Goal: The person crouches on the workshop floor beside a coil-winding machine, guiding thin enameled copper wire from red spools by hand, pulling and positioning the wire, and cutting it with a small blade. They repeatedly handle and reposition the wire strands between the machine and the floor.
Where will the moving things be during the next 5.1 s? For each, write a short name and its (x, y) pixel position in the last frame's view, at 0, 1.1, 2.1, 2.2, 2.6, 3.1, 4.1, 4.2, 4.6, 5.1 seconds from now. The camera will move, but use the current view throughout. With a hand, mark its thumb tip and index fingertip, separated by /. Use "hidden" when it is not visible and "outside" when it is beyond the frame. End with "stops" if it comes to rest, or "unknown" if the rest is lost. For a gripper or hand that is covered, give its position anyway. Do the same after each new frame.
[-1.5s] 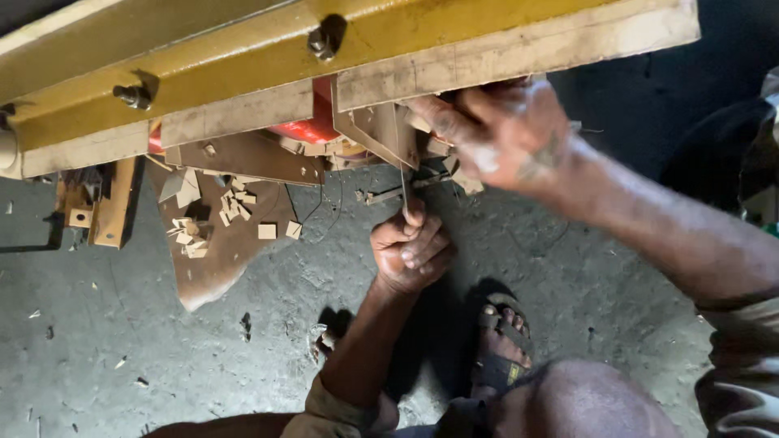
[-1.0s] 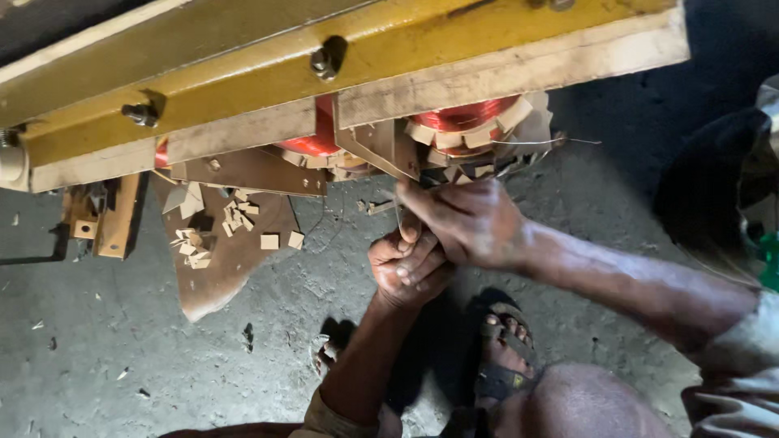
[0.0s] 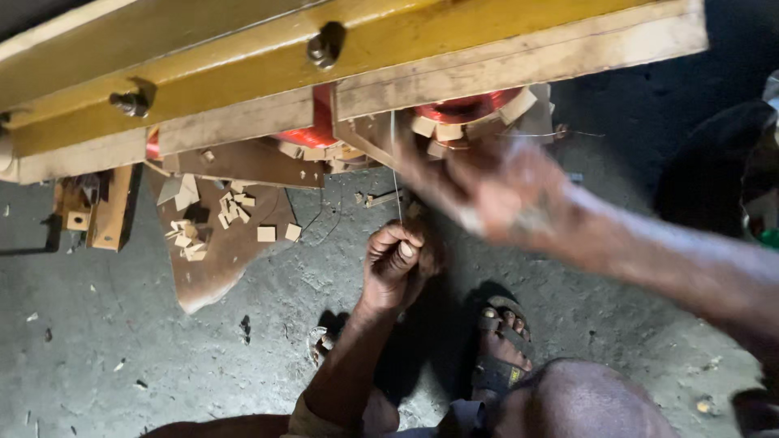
small knife blade: hidden (389, 179) (404, 188) (405, 189) (409, 192) hidden hidden hidden (388, 215) (409, 145)
long scraped wire lead: (396, 170) (383, 164) (386, 161) (390, 161) (386, 166) (395, 152) (376, 146) (373, 157) (381, 166) (386, 138)
left hand: (405, 250)/(417, 245) (383, 243)/(388, 244) (390, 241)/(404, 236) (394, 245)/(416, 242) (391, 239)/(398, 241) (388, 202)/(401, 193) (381, 265)/(383, 259) (386, 259)/(386, 257) (379, 258)/(394, 268) (386, 197)/(399, 194)
right hand: (452, 177)/(397, 147) (417, 173)/(390, 144) (446, 192)/(391, 170) (426, 196)/(362, 184) (477, 196)/(430, 187) (470, 124)/(437, 110) (411, 170)/(386, 152) (402, 177)/(388, 153) (409, 210)/(371, 192) (458, 182)/(442, 153)

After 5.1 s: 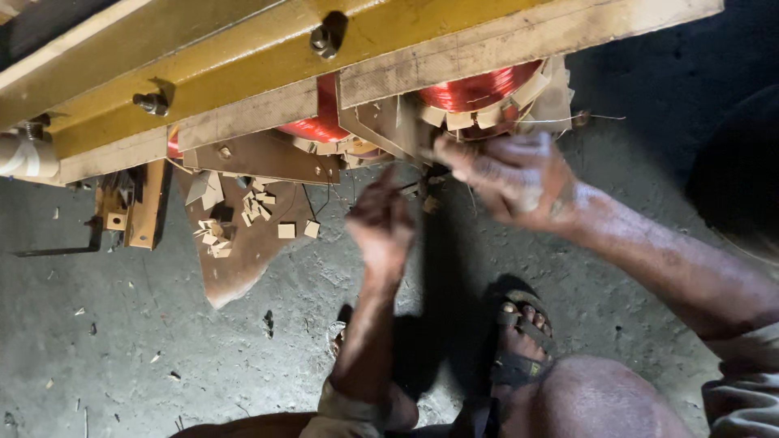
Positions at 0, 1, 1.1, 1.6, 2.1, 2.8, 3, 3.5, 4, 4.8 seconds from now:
small knife blade: (420, 136) hidden hidden (406, 128) hidden hidden hidden hidden hidden hidden
long scraped wire lead: (398, 131) (398, 163) (401, 146) (418, 151) (429, 142) (407, 115) (422, 111) (419, 91) (416, 106) (416, 106)
thin copper wire lead: hidden hidden hidden hidden hidden hidden (466, 186) (481, 171) (497, 157) (531, 143)
left hand: (400, 190)/(412, 186) (405, 231)/(408, 226) (406, 228)/(413, 222) (426, 229)/(436, 219) (446, 239)/(455, 230) (438, 138)/(456, 134) (447, 139)/(460, 136) (444, 135)/(454, 128) (452, 137)/(464, 145) (483, 154)/(486, 160)
right hand: (471, 173)/(452, 143) (442, 148)/(403, 123) (450, 177)/(403, 166) (484, 189)/(430, 170) (509, 222)/(461, 206) (440, 189)/(440, 167) (462, 208)/(461, 196) (459, 192)/(442, 188) (524, 173)/(531, 132) (532, 217)/(530, 160)

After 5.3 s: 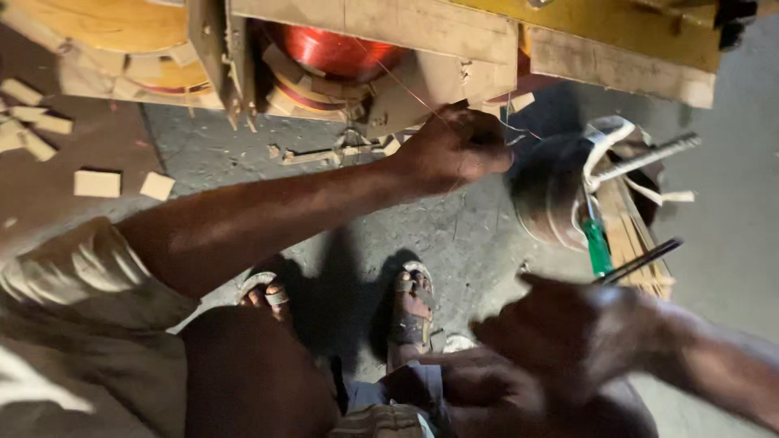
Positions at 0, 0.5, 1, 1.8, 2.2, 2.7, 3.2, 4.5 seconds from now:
small knife blade: (639, 262) (511, 255) (673, 229) (673, 226) (669, 219) (626, 164) (570, 261) (366, 163)
thin copper wire lead: (516, 140) (526, 188) (517, 171) (492, 198) (515, 142) (492, 144) hidden (462, 182)
left hand: (509, 160)/(494, 158) (509, 180)/(502, 183) (507, 174)/(496, 186) (504, 168)/(498, 174) (500, 166)/(494, 176) (486, 164)/(485, 170) (442, 256)/(433, 245) (255, 204)/(261, 202)
right hand: (509, 333)/(496, 312) (555, 204)/(542, 213) (532, 207)/(543, 178) (471, 233)/(472, 223) (482, 232)/(471, 223) (521, 202)/(515, 191) (481, 268)/(465, 276) (350, 176)/(333, 161)

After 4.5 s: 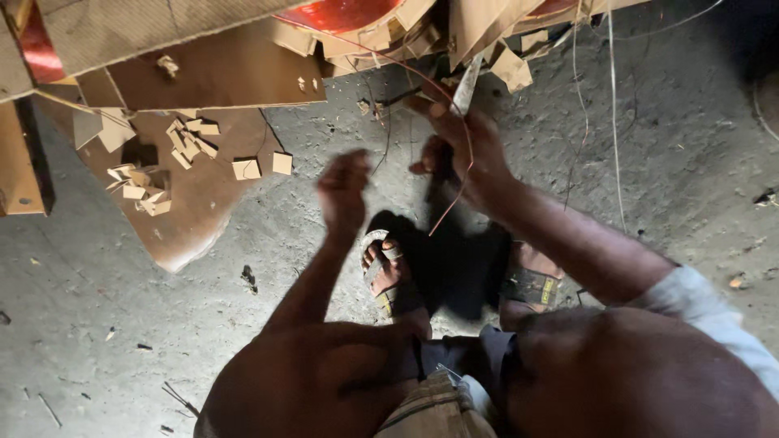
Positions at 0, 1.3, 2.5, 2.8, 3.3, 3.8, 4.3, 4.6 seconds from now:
small knife blade: (465, 89) (504, 103) (501, 139) (483, 153) (428, 47) hidden hidden hidden
enameled copper wire lead: hidden (469, 86) (434, 83) (432, 88) (429, 100) (428, 118) (430, 115) (429, 112)
left hand: (362, 160)/(370, 155) (447, 84)/(462, 89) (431, 123)/(443, 116) (430, 143)/(443, 130) (413, 156)/(426, 146) (413, 160)/(421, 151) (413, 160)/(420, 154) (410, 161)/(413, 155)
right hand: (442, 114)/(427, 96) (460, 136)/(458, 135) (490, 180)/(495, 169) (496, 181)/(487, 157) (481, 86)/(432, 64) (482, 153)/(451, 131) (489, 151)/(448, 123) (467, 121)/(419, 86)

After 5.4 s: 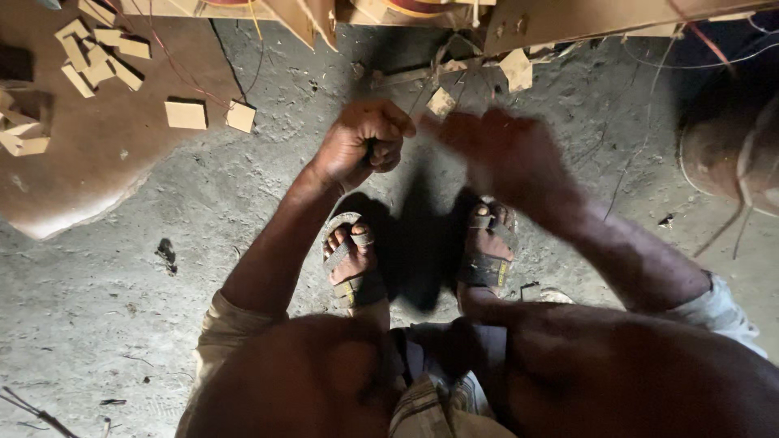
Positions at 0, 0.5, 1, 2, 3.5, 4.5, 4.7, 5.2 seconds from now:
enameled copper wire lead: (419, 95) (420, 94) (436, 116) (422, 105) hidden (377, 49) (399, 84) (415, 102)
left hand: (390, 135)/(403, 134) (390, 134)/(403, 134) (389, 138)/(400, 135) (389, 123)/(404, 122) (381, 137)/(388, 137) (341, 105)/(340, 94) (386, 120)/(394, 119) (375, 132)/(380, 143)
right hand: (481, 146)/(446, 110) (466, 151)/(442, 110) (454, 133)/(424, 101) (469, 106)/(442, 69) (449, 116)/(423, 68) (454, 148)/(435, 110) (454, 127)/(430, 84) (441, 145)/(408, 115)

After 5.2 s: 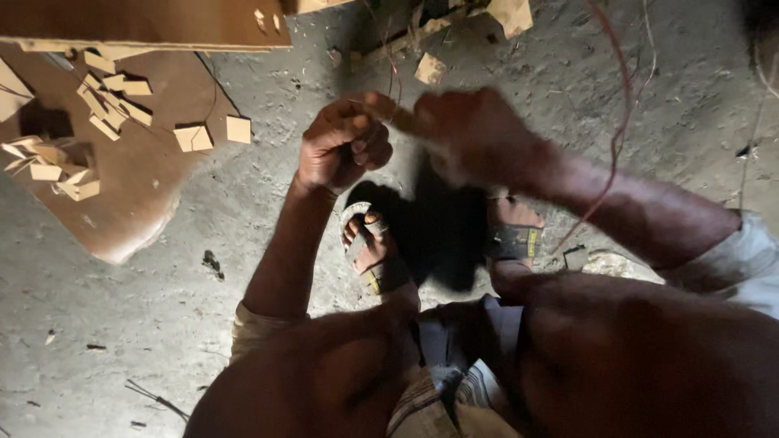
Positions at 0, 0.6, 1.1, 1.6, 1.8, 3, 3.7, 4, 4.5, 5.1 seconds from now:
enameled copper wire lead: (392, 75) (384, 57) (351, 37) (391, 47) (390, 47) (356, 48) (386, 52) (385, 71) (381, 80) (371, 28)
left hand: (357, 117)/(367, 127) (374, 131)/(376, 137) (329, 107)/(332, 103) (364, 113)/(385, 110) (360, 118)/(377, 122) (332, 110)/(329, 105) (365, 117)/(377, 111) (368, 121)/(379, 114) (369, 127)/(374, 127) (352, 92)/(362, 72)
right hand: (434, 115)/(385, 92) (441, 109)/(388, 83) (457, 116)/(423, 90) (444, 118)/(396, 104) (443, 121)/(402, 103) (466, 132)/(424, 90) (457, 103)/(411, 52) (438, 90)/(410, 44) (442, 116)/(410, 82) (452, 81)/(419, 30)

